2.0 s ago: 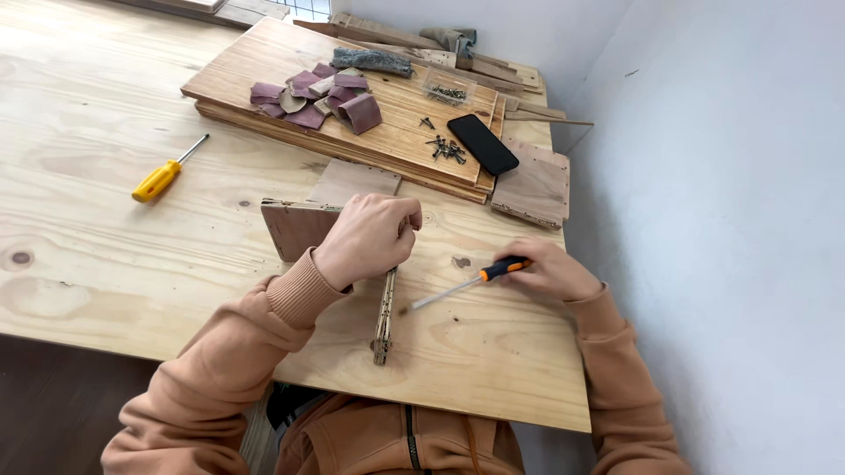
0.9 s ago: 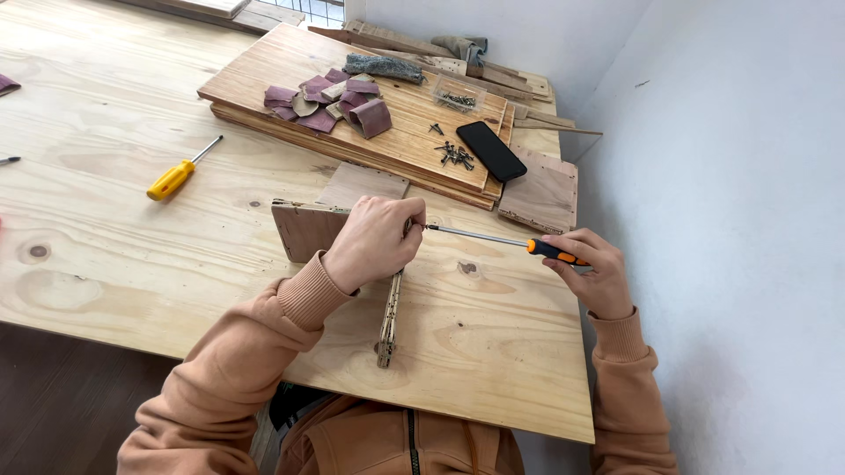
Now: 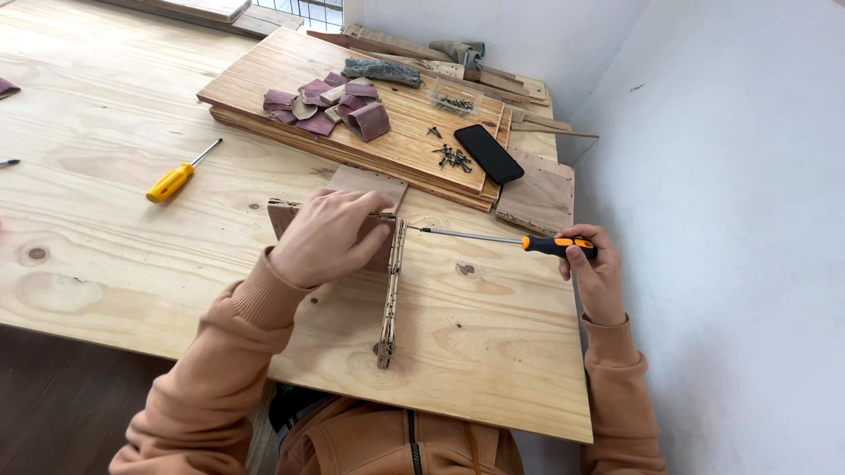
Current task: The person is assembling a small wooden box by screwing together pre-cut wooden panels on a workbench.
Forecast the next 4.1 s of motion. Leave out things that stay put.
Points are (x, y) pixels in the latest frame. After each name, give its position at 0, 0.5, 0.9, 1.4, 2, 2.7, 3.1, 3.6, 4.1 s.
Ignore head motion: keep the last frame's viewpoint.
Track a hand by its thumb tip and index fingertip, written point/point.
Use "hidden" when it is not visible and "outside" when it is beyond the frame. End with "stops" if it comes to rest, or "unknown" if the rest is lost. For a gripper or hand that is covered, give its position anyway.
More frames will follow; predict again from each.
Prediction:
left hand: (387, 221)/(396, 209) (419, 287)/(391, 220) (417, 279)/(393, 221) (415, 279)/(393, 221) (416, 277)/(393, 220) (414, 275)/(393, 221) (412, 276)/(392, 222) (410, 277)/(389, 220) (405, 276)/(387, 222)
right hand: (569, 245)/(567, 234) (566, 253)/(556, 244) (564, 259)/(565, 245) (570, 254)/(567, 239) (576, 247)/(562, 236) (575, 257)/(577, 239) (563, 272)/(576, 251) (557, 272)/(575, 249) (563, 262)/(573, 238)

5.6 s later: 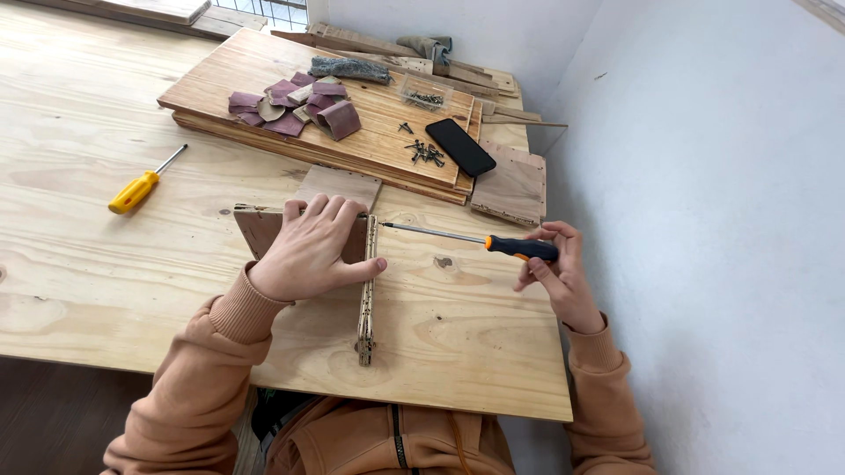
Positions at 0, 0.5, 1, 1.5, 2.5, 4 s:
right hand: (534, 257)/(544, 228) (537, 252)/(541, 229) (540, 245)/(537, 224) (535, 248)/(545, 216) (528, 254)/(552, 206) (533, 237)/(521, 250)

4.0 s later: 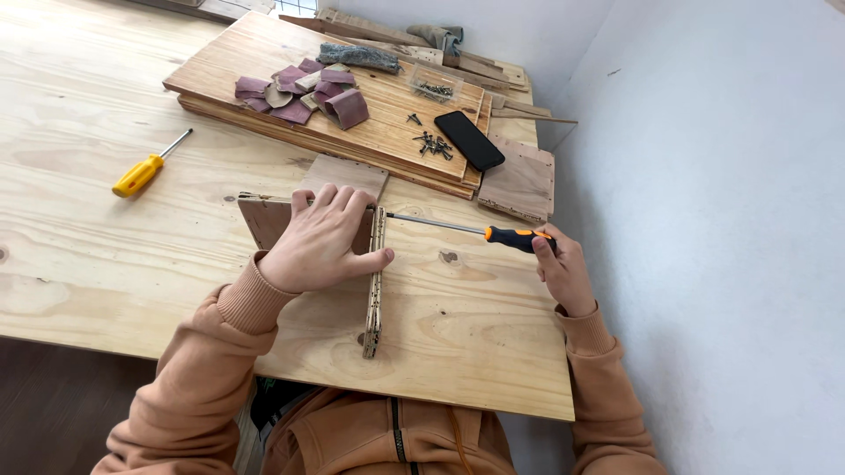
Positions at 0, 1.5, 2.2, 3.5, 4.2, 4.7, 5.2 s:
left hand: (391, 254)/(370, 208) (364, 225)/(355, 210) (369, 227)/(358, 213) (374, 220)/(359, 212) stops
right hand: (540, 232)/(527, 245) (512, 232)/(504, 231) (518, 246)/(520, 232) (505, 245)/(509, 226) (508, 254)/(497, 247) (512, 240)/(522, 226) (535, 231)/(534, 216)

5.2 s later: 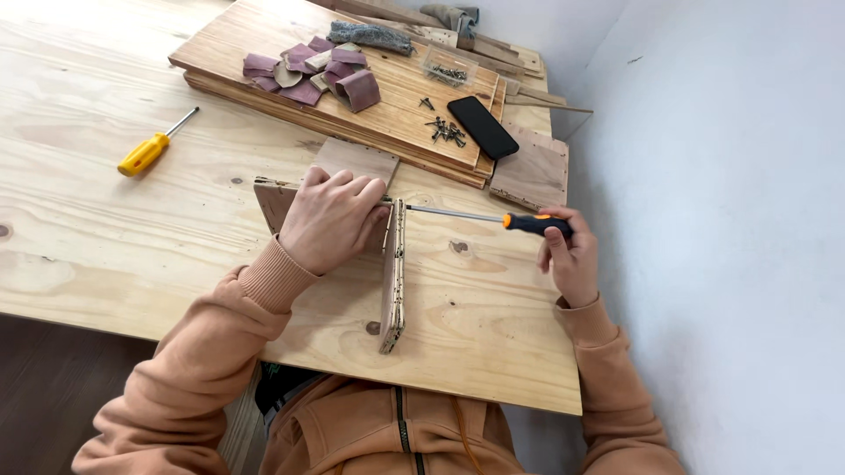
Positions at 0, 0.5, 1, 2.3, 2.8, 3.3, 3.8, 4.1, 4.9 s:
black and orange screwdriver: (508, 220) (512, 226) (515, 223) (515, 224) (511, 221) (504, 226) (524, 217) (512, 225) (534, 232)
L-shaped joined wooden panels: (393, 230) (395, 229) (395, 229) (393, 230) (393, 231) (391, 230) (392, 231) (389, 239) (425, 246)
left hand: (387, 209)/(374, 201) (386, 211)/(372, 203) (386, 212)/(374, 207) (384, 211)/(374, 203) (383, 210)/(374, 201) (384, 211)/(374, 202) (381, 219)/(370, 204) (373, 216)/(368, 205) (424, 249)/(421, 178)
right hand: (550, 227)/(549, 211) (558, 224)/(540, 235) (556, 225)/(549, 219) (566, 215)/(545, 228) (546, 227)/(544, 218) (543, 230)/(532, 226) (568, 222)/(544, 227) (538, 234)/(537, 231) (443, 228)/(445, 220)

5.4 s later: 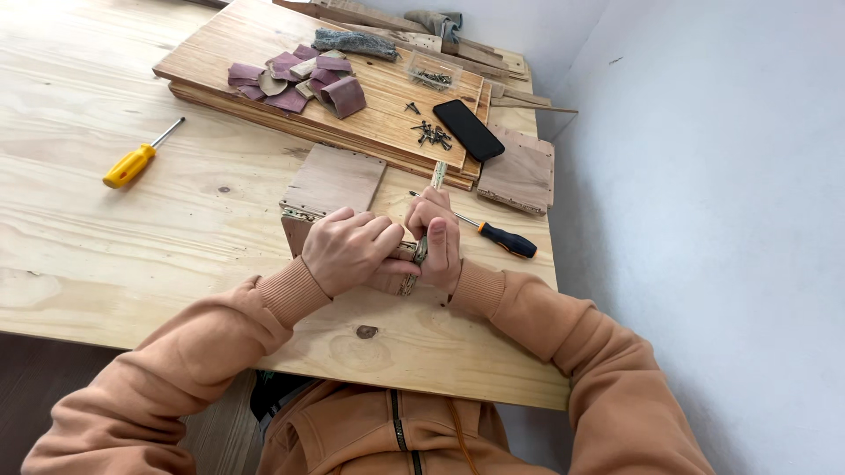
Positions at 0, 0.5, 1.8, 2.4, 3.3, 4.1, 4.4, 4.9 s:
L-shaped joined wooden panels: (415, 253) (411, 254) (423, 223) (418, 211) (410, 181) (390, 145) (389, 151) (383, 154)
small square plywood panel: (334, 183) (334, 183) (334, 183) (324, 193) (290, 230) (263, 236) (263, 236) (257, 238)
left hand: (420, 263)/(385, 244) (398, 263)/(362, 233) (323, 226)/(356, 235) (341, 234)/(318, 161) (318, 263)/(323, 188) (324, 169)/(293, 107) (314, 150)/(298, 134) (285, 244)/(263, 179)
right hand: (447, 220)/(420, 244) (448, 204)/(435, 170) (440, 219)/(421, 205) (412, 236)/(421, 219) (391, 271)/(411, 223) (462, 174)/(463, 157) (430, 200)/(430, 166) (433, 203)/(433, 160)

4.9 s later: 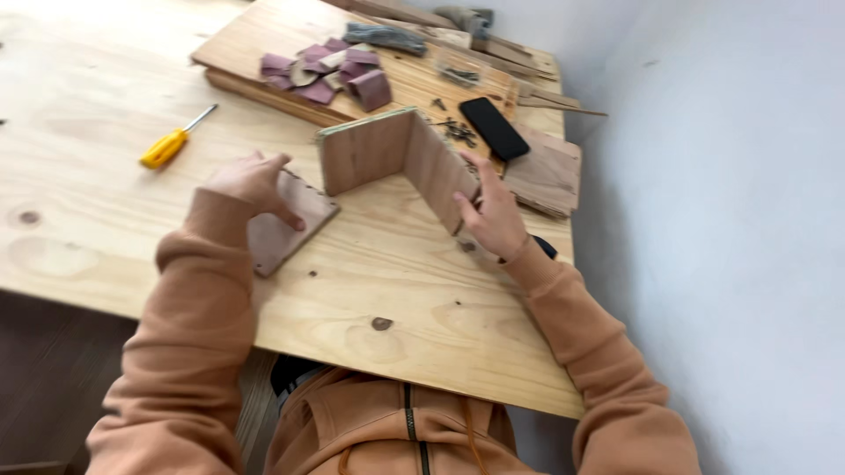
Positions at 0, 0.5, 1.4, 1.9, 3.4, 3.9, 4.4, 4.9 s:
small square plywood panel: (277, 222) (295, 254) (354, 261) (361, 246) (372, 250) (363, 244) (378, 245) (378, 245)
left hand: (304, 230)/(286, 164) (323, 242)/(306, 192) (401, 283)/(381, 211) (376, 292)/(407, 222) (368, 193)/(369, 196) (338, 159)/(331, 125) (337, 162)/(315, 153) (361, 173)/(347, 178)
right hand: (453, 198)/(457, 154) (479, 170)/(463, 152) (450, 198)/(459, 183) (446, 212)/(459, 210) (479, 185)/(506, 145) (371, 296)/(352, 208) (403, 248)/(392, 197) (552, 193)/(585, 179)

